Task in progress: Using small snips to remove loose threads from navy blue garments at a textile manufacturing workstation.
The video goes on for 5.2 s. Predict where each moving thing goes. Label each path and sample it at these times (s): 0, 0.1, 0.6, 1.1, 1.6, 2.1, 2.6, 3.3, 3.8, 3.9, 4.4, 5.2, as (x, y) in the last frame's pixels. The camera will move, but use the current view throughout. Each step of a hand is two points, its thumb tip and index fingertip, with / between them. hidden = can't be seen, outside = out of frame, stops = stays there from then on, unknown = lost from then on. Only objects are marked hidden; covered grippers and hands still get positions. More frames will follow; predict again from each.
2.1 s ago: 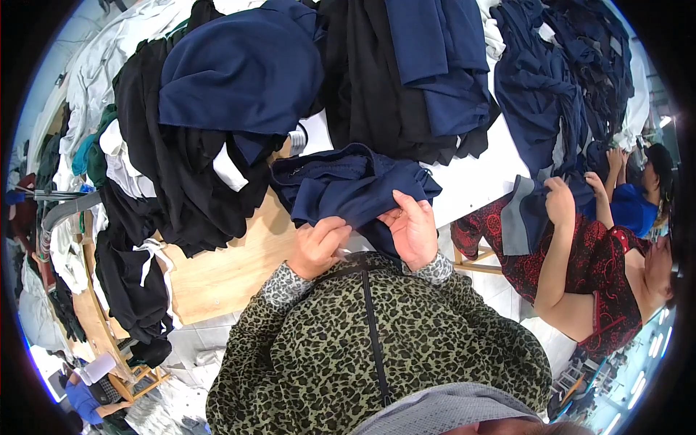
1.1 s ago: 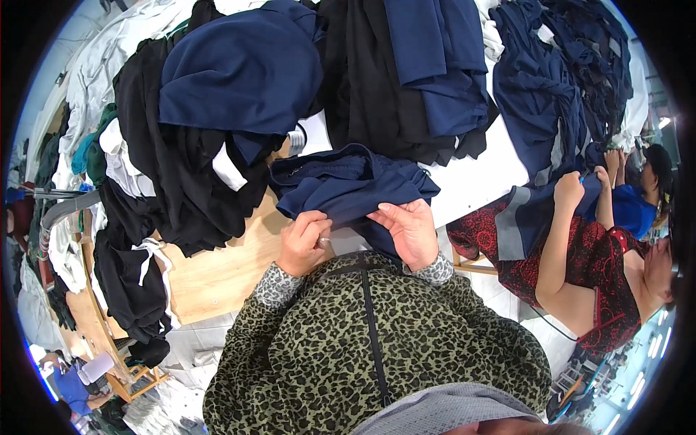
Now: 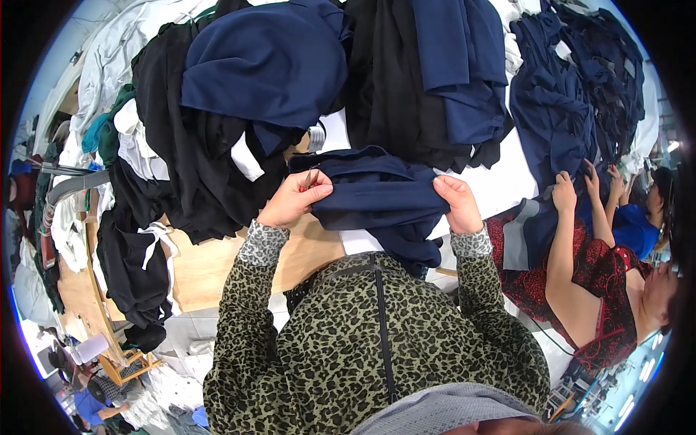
navy blue drawstring shorts: (375, 199) (375, 199) (370, 202) (378, 189) (369, 195) (378, 196) (374, 195) (371, 187) (367, 181) stops
small red-handled thread snips: (309, 181) (306, 181) (250, 197) (379, 224) (313, 178) (312, 232) (314, 236) (352, 221) (382, 208) (383, 211) (381, 198) (398, 204)
left hand: (331, 186)/(328, 192) (328, 187)/(327, 192) (268, 189)/(267, 189) (393, 231)/(392, 210) (334, 177)/(331, 177) (312, 213)/(319, 206) (317, 220)/(322, 214) (354, 231)/(357, 224) (397, 211)/(398, 196) (399, 210)/(399, 202) (401, 204)/(400, 208) (401, 220)/(400, 195)
right hand: (435, 180)/(428, 186) (436, 181)/(429, 187) (438, 249)/(442, 238) (436, 200)/(429, 196) (398, 212)/(410, 185) (466, 202)/(479, 195) (454, 195)/(465, 185) (410, 197)/(403, 199) (413, 207)/(419, 193) (411, 210)/(423, 194) (414, 215)/(443, 191) (423, 209)/(418, 207)

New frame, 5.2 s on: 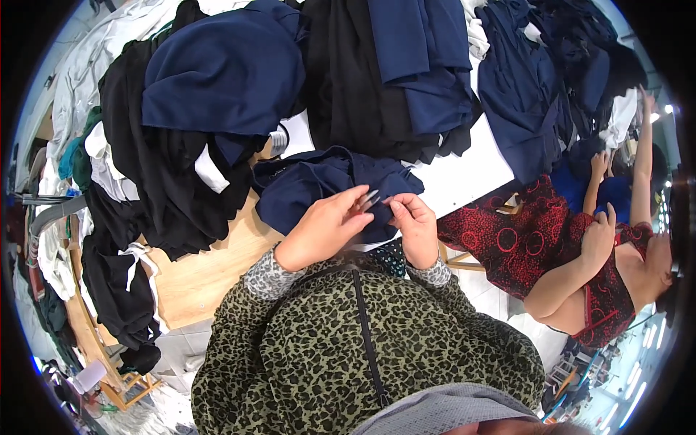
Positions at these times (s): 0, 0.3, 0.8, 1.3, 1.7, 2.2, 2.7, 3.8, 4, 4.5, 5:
navy blue drawstring shorts: (332, 183) (330, 184) (330, 186) (328, 183) (328, 181) (329, 174) (330, 183) (329, 182) (333, 188) (336, 187) (344, 195)
small red-handled thread snips: (367, 201) (370, 215) (370, 218) (370, 210) (372, 196) (358, 183) (362, 207) (353, 213) (359, 228) (346, 228) (325, 189)
left hand: (371, 217)/(367, 191) (371, 228)/(363, 205) (370, 228)/(363, 204) (379, 211)/(375, 199) (381, 200)/(369, 199) (367, 194)/(358, 173) (365, 218)/(357, 194) (369, 220)/(350, 198) (355, 223)/(358, 207) (346, 220)/(348, 209) (342, 193)/(344, 198)
right hand: (394, 203)/(389, 201) (395, 201)/(390, 201) (394, 202)/(391, 198) (393, 203)/(393, 183) (385, 210)/(383, 200) (385, 190)/(382, 189) (388, 193)/(385, 194) (390, 200)/(400, 175) (388, 206)/(407, 176) (382, 212)/(392, 183) (392, 189)/(389, 184)

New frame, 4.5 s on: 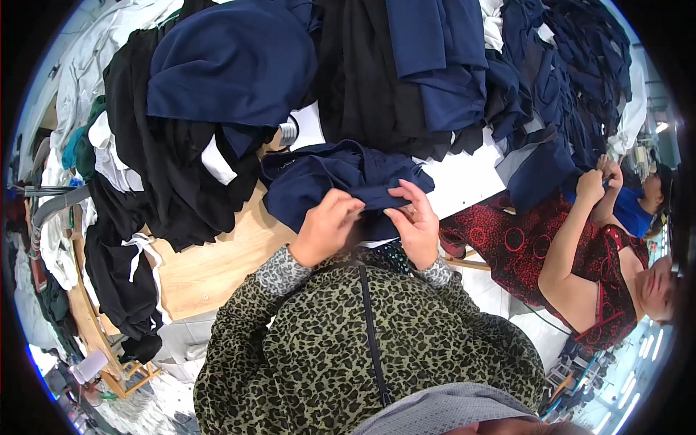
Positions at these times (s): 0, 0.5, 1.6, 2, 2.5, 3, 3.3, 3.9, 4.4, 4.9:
navy blue drawstring shorts: (346, 182) (354, 190) (341, 173) (346, 168) (347, 171) (339, 177) (342, 174) (343, 174) (350, 186) (365, 190)
small red-handled thread snips: (355, 224) (335, 183) (359, 201) (371, 199) (347, 201) (352, 204) (357, 201) (356, 202) (355, 182) (337, 177)
left hand: (355, 216)/(358, 204) (352, 188)/(353, 193) (357, 198)/(360, 186) (372, 200)/(370, 192) (365, 195)/(360, 189) (364, 219)/(345, 192) (367, 216)/(349, 190) (366, 212)/(356, 192) (368, 197)/(374, 173) (356, 186)/(354, 189)
right hand: (392, 209)/(402, 180) (402, 186)/(399, 181) (378, 195)/(366, 194) (384, 203)/(383, 210) (388, 194)/(385, 188) (385, 196)/(387, 164) (384, 198)/(383, 167) (382, 200)/(385, 167) (383, 214)/(391, 165) (404, 217)/(402, 170)

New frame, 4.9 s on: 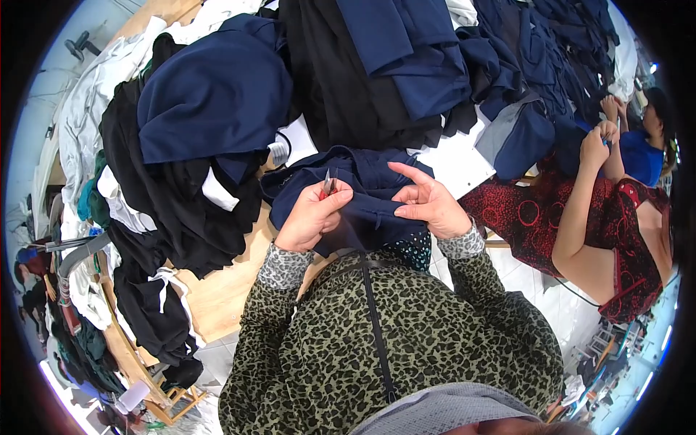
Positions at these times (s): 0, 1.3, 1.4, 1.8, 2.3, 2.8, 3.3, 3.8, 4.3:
navy blue drawstring shorts: (357, 194) (356, 194) (355, 194) (356, 195) (364, 197) (362, 179) (352, 184) (356, 188) (365, 199)
small red-handled thread snips: (327, 186) (318, 163) (317, 163) (315, 165) (315, 163) (377, 203) (361, 201) (352, 196) (347, 187)
left hand: (347, 192)/(346, 194) (335, 163)/(334, 165) (334, 163)/(334, 166) (332, 162)/(332, 164) (333, 163)/(325, 152) (391, 213)/(382, 198) (377, 208)/(379, 210) (369, 202)/(370, 203) (355, 195)/(355, 181)
right hand: (399, 213)/(391, 166) (372, 214)/(373, 208) (378, 207)/(379, 205) (411, 194)/(405, 197) (407, 216)/(411, 230) (423, 202)/(414, 202) (403, 207)/(406, 185) (411, 192)/(404, 195) (400, 233)/(407, 228)

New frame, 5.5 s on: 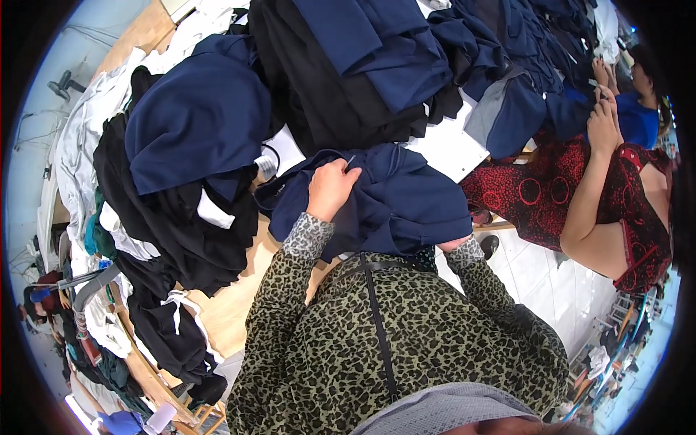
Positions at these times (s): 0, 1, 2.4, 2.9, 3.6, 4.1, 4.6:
navy blue drawstring shorts: (375, 202) (341, 173) (341, 179) (337, 179) (335, 176) (334, 175) (339, 185)
small red-handled thread snips: (348, 163) (316, 200) (320, 243) (342, 209) (332, 211) (334, 213) (313, 221)
left hand: (358, 168)/(344, 173) (319, 203)/(317, 193) (333, 238)/(328, 226) (360, 216)/(360, 203) (355, 218)/(354, 196) (355, 222)/(354, 201) (333, 227)/(334, 213)
right hand: (451, 179)/(432, 171) (425, 180)/(421, 177) (442, 181)/(434, 173) (373, 218)/(371, 195) (378, 202)/(374, 196) (369, 215)/(371, 208) (429, 191)/(425, 194)

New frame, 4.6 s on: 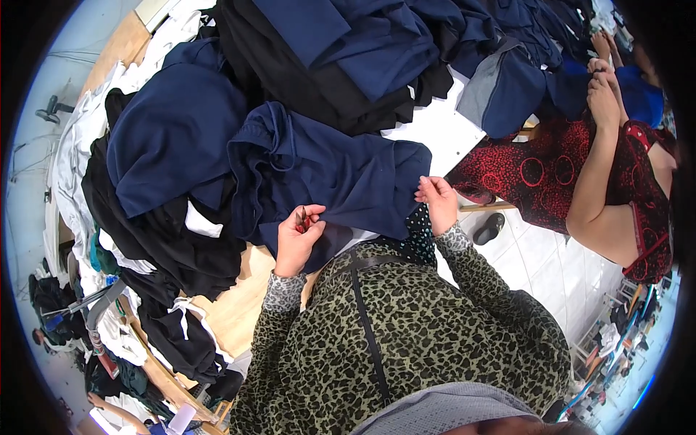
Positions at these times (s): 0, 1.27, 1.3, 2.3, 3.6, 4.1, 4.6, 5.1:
navy blue drawstring shorts: (326, 179) (310, 213) (313, 209) (336, 205) (337, 217) (339, 218) (340, 209) (311, 204)
small red-handled thread snips: (302, 220) (209, 227) (211, 223) (229, 231) (266, 236) (266, 238) (255, 224) hidden
left hand: (324, 224)/(323, 210) (226, 222)/(235, 224) (227, 218)/(236, 222) (242, 221)/(247, 218) (297, 259)/(293, 199) (294, 262)/(291, 204) (283, 242)/(283, 199) (253, 249)/(246, 242)
right hand: (422, 178)/(420, 181) (343, 124)/(353, 127) (353, 107)/(365, 118) (421, 87)/(421, 112) (425, 70)/(399, 129) (438, 64)/(407, 118) (403, 64)/(385, 119) (396, 194)/(379, 188)

